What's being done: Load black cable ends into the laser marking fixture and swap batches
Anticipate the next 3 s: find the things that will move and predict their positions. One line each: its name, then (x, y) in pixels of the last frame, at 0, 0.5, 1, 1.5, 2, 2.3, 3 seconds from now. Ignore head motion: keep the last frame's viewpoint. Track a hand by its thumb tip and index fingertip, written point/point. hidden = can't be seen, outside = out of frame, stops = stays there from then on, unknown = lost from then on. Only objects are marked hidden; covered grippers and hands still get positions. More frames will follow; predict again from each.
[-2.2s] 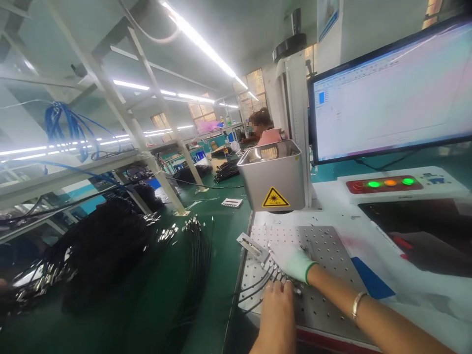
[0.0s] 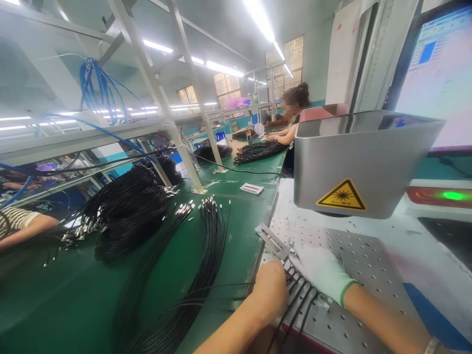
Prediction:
metal cable fixture with hinged lid: (291, 264) (290, 262) (292, 266) (290, 261) (291, 264) (292, 264) (307, 277)
bunch of black cables with metal tips: (292, 303) (294, 302) (294, 312) (289, 300) (289, 300) (289, 300) (283, 291)
left hand: (279, 281)/(279, 275) (279, 275)/(283, 274) (281, 276)/(285, 273) (278, 266)/(276, 257) (264, 232)/(264, 227) (266, 229)/(264, 221) (288, 348)/(279, 299)
right hand: (294, 254)/(298, 255) (294, 253)/(298, 254) (293, 253)/(298, 254) (297, 252)/(299, 256) (306, 248)/(305, 249) (310, 244)/(305, 245) (324, 298)/(315, 290)

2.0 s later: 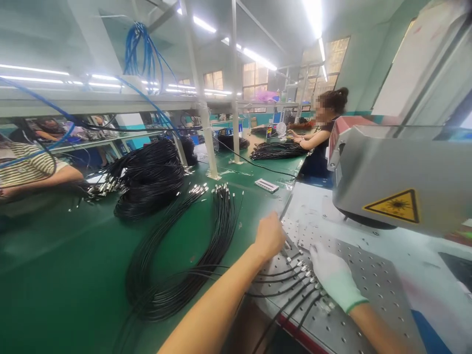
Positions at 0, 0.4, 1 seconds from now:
metal cable fixture with hinged lid: (296, 262) (298, 261) (313, 276)
bunch of black cables with metal tips: (284, 295) (284, 295) (281, 284)
left hand: (277, 226)/(276, 221) (281, 222)/(279, 215) (283, 332)/(281, 288)
right hand: (314, 251)/(312, 251) (319, 247)/(312, 248) (326, 299)/(318, 289)

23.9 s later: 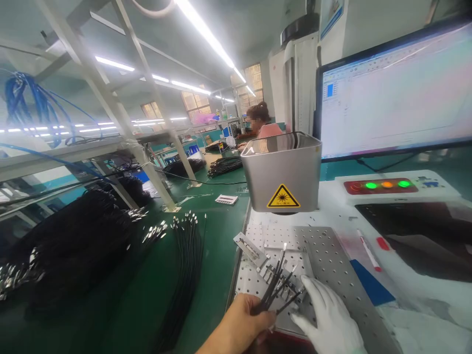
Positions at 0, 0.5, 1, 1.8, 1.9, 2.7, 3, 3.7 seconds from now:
bunch of black cables with metal tips: (271, 292) (265, 302) (266, 304) (261, 297) (254, 288) (274, 285) (276, 288) (264, 285)
left hand: (278, 316)/(264, 325) (265, 327)/(258, 335) (270, 325)/(263, 332) (263, 308)/(253, 328) (258, 298)/(251, 319) (272, 297)/(267, 307) (274, 300)/(268, 308) (268, 294)/(264, 292)
right hand: (297, 304)/(302, 277) (298, 311)/(295, 289) (300, 308)/(291, 289) (300, 306)/(290, 290) (299, 306)/(290, 290) (299, 307)/(290, 290) (299, 307)/(290, 290) (295, 308)/(283, 291)

